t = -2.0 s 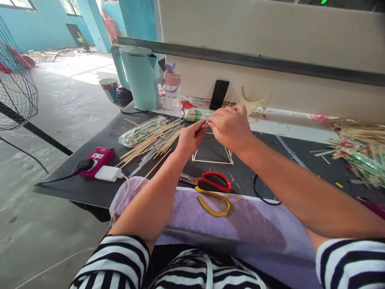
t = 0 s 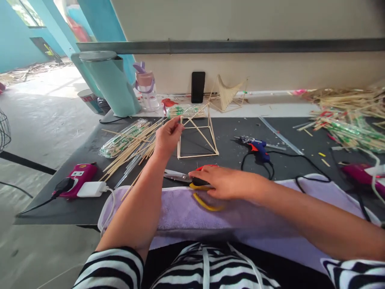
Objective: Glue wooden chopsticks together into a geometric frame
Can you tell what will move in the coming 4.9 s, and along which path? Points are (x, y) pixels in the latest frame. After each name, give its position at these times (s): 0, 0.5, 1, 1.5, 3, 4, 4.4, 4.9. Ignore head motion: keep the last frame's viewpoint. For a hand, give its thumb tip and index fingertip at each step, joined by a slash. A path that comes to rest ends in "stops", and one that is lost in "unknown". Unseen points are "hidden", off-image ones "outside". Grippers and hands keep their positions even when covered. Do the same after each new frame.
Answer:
wooden chopstick frame: (197, 135) (198, 134) (196, 134) (198, 132) (199, 131) (199, 130) (197, 128) (196, 127)
scissors with red and yellow handles: (196, 184) (222, 172) (204, 158) (189, 151) (188, 150) (187, 148) (190, 146) (191, 145)
right hand: (209, 192)/(191, 176) (212, 181)/(208, 168) (197, 166)/(194, 155) (186, 157)/(189, 150) (187, 155)/(189, 149) (185, 152)/(188, 146) (189, 151)/(190, 145) (189, 150)/(191, 143)

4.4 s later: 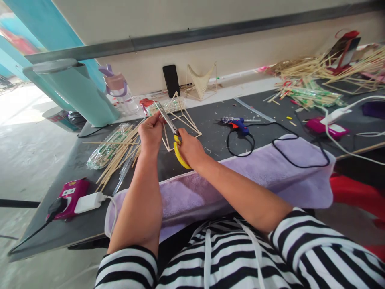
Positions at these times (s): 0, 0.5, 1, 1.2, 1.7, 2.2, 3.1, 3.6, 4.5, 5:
scissors with red and yellow handles: (177, 138) (178, 137) (176, 133) (176, 133) (177, 133) (172, 130) (171, 131) (171, 132) (171, 131) (212, 157)
right hand: (176, 142)/(176, 136) (176, 141)/(177, 134) (174, 136)/(175, 131) (177, 137)/(176, 130) (178, 138)/(176, 130) (170, 135)/(170, 127) (172, 138)/(168, 128) (169, 140)/(164, 130) (168, 136)/(167, 134) (210, 163)/(206, 152)

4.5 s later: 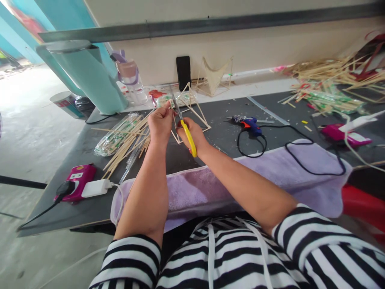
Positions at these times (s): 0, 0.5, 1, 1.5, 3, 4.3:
wooden chopstick frame: (189, 112) (192, 117) (196, 111) (198, 109) (193, 112) (208, 113)
scissors with red and yellow handles: (183, 124) (222, 154) (225, 150) stops
blue hot glue gun: (250, 124) (250, 124) (250, 124) (250, 124) (259, 102) (256, 83)
left hand: (172, 111)/(173, 102) (172, 112)/(172, 101) (173, 110)/(169, 97) (181, 111)/(179, 100) (178, 113)/(172, 102) (175, 134)/(176, 129)
right hand: (179, 128)/(177, 127) (219, 160)/(215, 149) (201, 114)/(197, 110) (196, 120)/(191, 119) (257, 102)/(257, 104) (248, 89)/(250, 86)

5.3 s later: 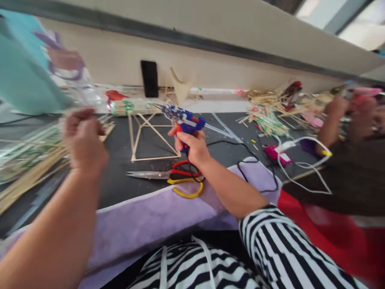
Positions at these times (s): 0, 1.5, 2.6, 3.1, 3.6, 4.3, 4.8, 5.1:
wooden chopstick frame: (153, 136) (153, 136) (139, 139) stops
blue hot glue gun: (186, 121) (187, 123) (165, 133) (165, 132) (162, 131) stops
right hand: (179, 133)/(174, 135) (184, 133)/(183, 129) (157, 145)/(158, 144) (153, 140)/(160, 144) (151, 138)/(159, 145) (150, 138)/(159, 146) (150, 138)/(157, 144) (151, 137)/(158, 142)

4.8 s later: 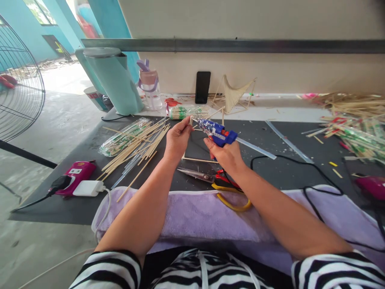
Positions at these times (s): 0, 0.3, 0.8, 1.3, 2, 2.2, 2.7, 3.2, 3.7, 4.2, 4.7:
wooden chopstick frame: (198, 140) (198, 140) (198, 140) (198, 139) (198, 140) (198, 140) (205, 139) (206, 137) (202, 139) stops
blue hot glue gun: (218, 133) (220, 133) (221, 133) (221, 133) (221, 133) (223, 133) (264, 119) (254, 153) (263, 160) stops
right hand: (204, 139)/(209, 145) (205, 138)/(210, 144) (206, 138)/(210, 143) (205, 138)/(208, 145) (206, 138)/(209, 144) (206, 139)/(210, 145) (243, 125)/(243, 129) (253, 159)/(257, 146) (207, 136)/(206, 124) (205, 136)/(200, 134) (205, 136)/(200, 134)

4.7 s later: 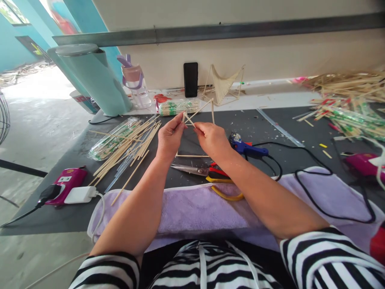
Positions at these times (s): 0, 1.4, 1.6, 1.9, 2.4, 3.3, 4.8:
wooden chopstick frame: (192, 133) (193, 134) (193, 133) (193, 134) (201, 134) stops
left hand: (184, 124)/(186, 112) (185, 125)/(186, 114) (187, 123)/(186, 113) (188, 119)/(188, 113) (189, 117)/(187, 113) stops

